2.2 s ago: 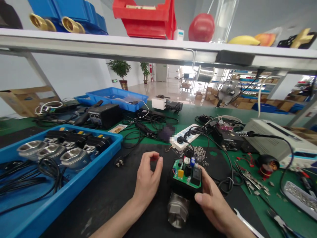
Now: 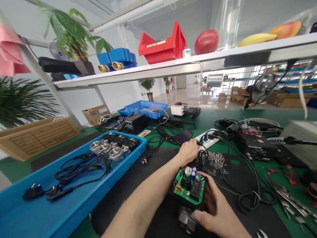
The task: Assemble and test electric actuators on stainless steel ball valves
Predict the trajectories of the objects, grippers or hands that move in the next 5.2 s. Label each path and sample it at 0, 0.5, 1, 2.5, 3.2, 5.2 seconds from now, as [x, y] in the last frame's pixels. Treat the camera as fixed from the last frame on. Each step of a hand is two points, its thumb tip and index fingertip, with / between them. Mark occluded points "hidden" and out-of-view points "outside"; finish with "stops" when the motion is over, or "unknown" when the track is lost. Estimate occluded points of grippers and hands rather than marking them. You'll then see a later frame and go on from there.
electric actuator with green circuit board on steel ball valve: [188, 190] [188, 190] [186, 188] [196, 174] [197, 173] [227, 189]
black actuator power plug with cord: [199, 143] [200, 142] [197, 137] [179, 156] [179, 156] hidden
left hand: [199, 150]/[197, 145] [199, 149]/[196, 144] [198, 145]/[194, 140] [191, 174]/[188, 159] [191, 174]/[187, 159] unknown
right hand: [193, 212]/[194, 175] [195, 214]/[195, 174] [197, 215]/[196, 174] [202, 168]/[197, 160] [203, 167]/[198, 162] unknown

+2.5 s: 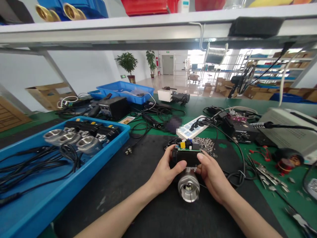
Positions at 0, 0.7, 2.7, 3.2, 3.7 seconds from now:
electric actuator with green circuit board on steel ball valve: [187, 161] [188, 159] [217, 172] stops
right hand: [197, 154]/[190, 147] [199, 154]/[191, 149] outside unknown

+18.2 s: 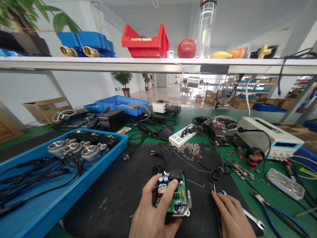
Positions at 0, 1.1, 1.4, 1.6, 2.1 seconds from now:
black tweezers with metal tips: [217, 208] [212, 197] [210, 194] stops
right hand: [226, 210]/[213, 194] [189, 216]/[195, 177] [173, 223]/[183, 169] [174, 220]/[183, 170] [179, 220]/[183, 170]

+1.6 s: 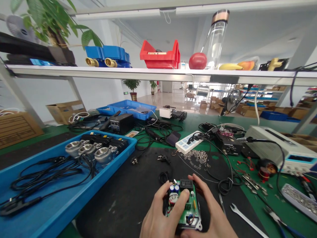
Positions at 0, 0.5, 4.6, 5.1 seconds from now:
electric actuator with green circuit board on steel ball valve: [183, 205] [183, 205] [183, 221] [183, 219]
right hand: [185, 230]/[193, 178] [189, 231]/[193, 178] outside/[192, 192] outside/[195, 193]

